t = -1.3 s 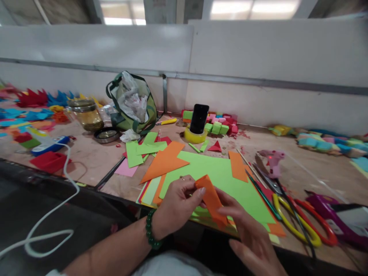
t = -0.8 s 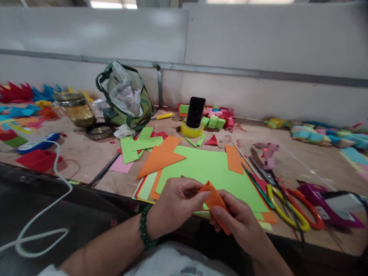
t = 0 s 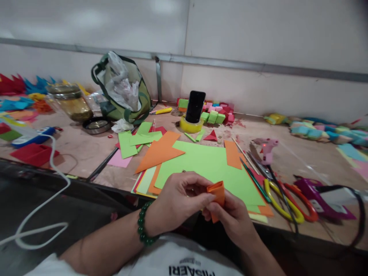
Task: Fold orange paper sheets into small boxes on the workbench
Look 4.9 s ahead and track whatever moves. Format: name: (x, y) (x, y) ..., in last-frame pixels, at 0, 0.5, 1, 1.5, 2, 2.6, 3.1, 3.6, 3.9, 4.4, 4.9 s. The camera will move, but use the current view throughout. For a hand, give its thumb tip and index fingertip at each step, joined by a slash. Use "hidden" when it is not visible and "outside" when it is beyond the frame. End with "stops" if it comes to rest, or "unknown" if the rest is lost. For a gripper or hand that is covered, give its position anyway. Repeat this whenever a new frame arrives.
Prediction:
creased orange origami paper: (216, 198) (215, 199) (216, 205) (216, 208) (217, 210) (215, 207) (213, 191) (208, 188) (208, 183) (210, 190) (209, 201)
left hand: (217, 196)/(215, 193) (209, 198)/(212, 197) (211, 200)/(218, 203) (208, 200)/(216, 202) (212, 201)/(216, 203) (211, 198)/(209, 201) (205, 181)/(198, 184) (206, 195)/(200, 189) (202, 191)/(195, 189) (206, 204)/(197, 198) (216, 213)/(210, 216)
right hand: (209, 203)/(206, 204) (207, 206)/(203, 203) (223, 203)/(224, 201) (224, 203)/(225, 202) (223, 195)/(223, 197) (222, 194)/(223, 198) (218, 190)/(210, 182) (216, 191)/(219, 175) (234, 193)/(226, 170) (233, 191)/(234, 172) (225, 198)/(225, 172)

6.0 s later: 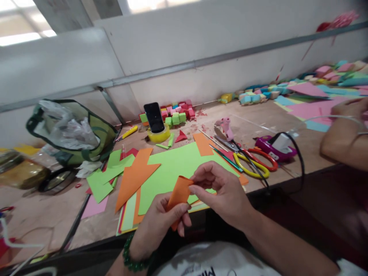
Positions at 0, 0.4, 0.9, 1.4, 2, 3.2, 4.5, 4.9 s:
creased orange origami paper: (179, 197) (179, 196) (178, 200) (180, 200) (180, 210) (182, 196) (184, 185) (184, 187)
left hand: (190, 202)/(187, 213) (189, 201)/(188, 209) (191, 207)/(193, 209) (194, 209)/(193, 214) (188, 204)/(180, 201) (193, 205)/(185, 180) (170, 189)/(172, 177) (170, 188)/(174, 190)
right hand: (190, 186)/(196, 181) (189, 189)/(195, 179) (191, 191)/(190, 174) (193, 193)/(193, 184) (192, 198)/(190, 197) (191, 187)/(194, 183) (199, 178)/(197, 179) (200, 180)/(195, 180)

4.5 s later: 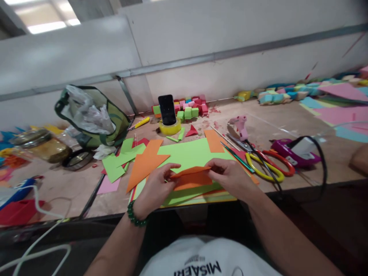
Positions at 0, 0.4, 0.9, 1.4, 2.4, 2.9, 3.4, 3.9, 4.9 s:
creased orange origami paper: (192, 178) (192, 180) (193, 183) (196, 182) (201, 181) (194, 183) (194, 182) (195, 183) (192, 184)
left hand: (178, 179)/(181, 168) (178, 179)/(182, 181) (175, 188)/(185, 184) (179, 193)/(188, 185) (191, 195)/(198, 184) (196, 203)/(194, 182) (200, 211)/(190, 183) (198, 206)/(190, 182) (195, 210)/(194, 187)
right hand: (208, 173)/(206, 174) (208, 176)/(203, 174) (212, 178)/(203, 180) (213, 178)/(203, 180) (210, 206)/(200, 195) (204, 191)/(195, 181) (210, 184)/(200, 178) (186, 181)/(197, 181) (186, 178)/(192, 178)

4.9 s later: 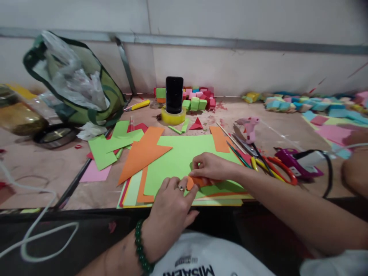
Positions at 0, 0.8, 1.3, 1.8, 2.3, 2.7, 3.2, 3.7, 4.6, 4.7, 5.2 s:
creased orange origami paper: (194, 182) (204, 179) (203, 180) (195, 183) (203, 180) (208, 177) (202, 174) (201, 176) (203, 175) (201, 174) (199, 174)
left hand: (195, 211)/(196, 187) (192, 207)/(195, 190) (190, 209)/(195, 191) (190, 210)/(193, 196) (200, 213)/(192, 194) (198, 184)/(192, 189) (182, 165)/(185, 151) (192, 198)/(197, 188) (205, 194)/(204, 185) (213, 203)/(210, 192) (203, 204)/(200, 193)
right hand: (189, 175)/(195, 177) (219, 172)/(229, 171) (220, 181)/(227, 182) (186, 175)/(191, 176) (216, 169)/(224, 172) (219, 183)/(222, 171) (223, 180)/(214, 182) (207, 182)/(216, 178) (217, 175)/(213, 164) (216, 178)/(211, 166) (214, 184)/(210, 184)

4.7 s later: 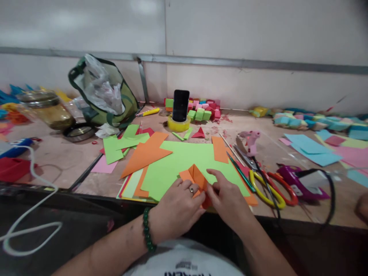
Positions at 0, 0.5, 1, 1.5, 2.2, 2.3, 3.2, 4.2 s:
creased orange origami paper: (195, 179) (194, 178) (187, 179) (188, 179) (186, 168) (181, 157) (182, 138) (180, 137)
left hand: (202, 207)/(202, 197) (193, 206)/(192, 196) (173, 193)/(176, 194) (188, 209)/(189, 202) (183, 155)/(184, 144) (185, 140)/(186, 134) (182, 132)/(189, 139) unknown
right hand: (209, 184)/(207, 172) (206, 189)/(202, 189) (192, 188)/(185, 191) (196, 174)/(199, 170) (196, 153)/(197, 153) (196, 144)/(198, 144) (187, 146)/(186, 135) (192, 136)/(195, 128)

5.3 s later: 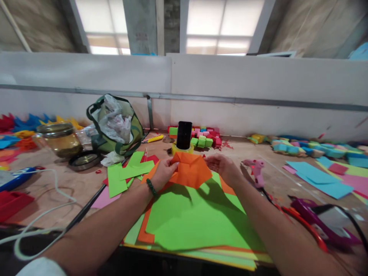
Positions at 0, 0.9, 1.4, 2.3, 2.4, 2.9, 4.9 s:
creased orange origami paper: (190, 170) (194, 185) (197, 176) (191, 186) (190, 175) (189, 171) (186, 191)
left hand: (184, 165)/(185, 163) (186, 173)/(187, 174) (192, 177)/(192, 172) (181, 161)/(177, 163) (178, 156)/(174, 156) (183, 171)/(186, 169) (186, 187)/(185, 184)
right hand: (213, 157)/(209, 160) (198, 178)/(196, 174) (199, 174)/(199, 171) (198, 186)/(193, 178) (198, 178)/(196, 172) (195, 171)/(196, 166) (194, 181)/(196, 183)

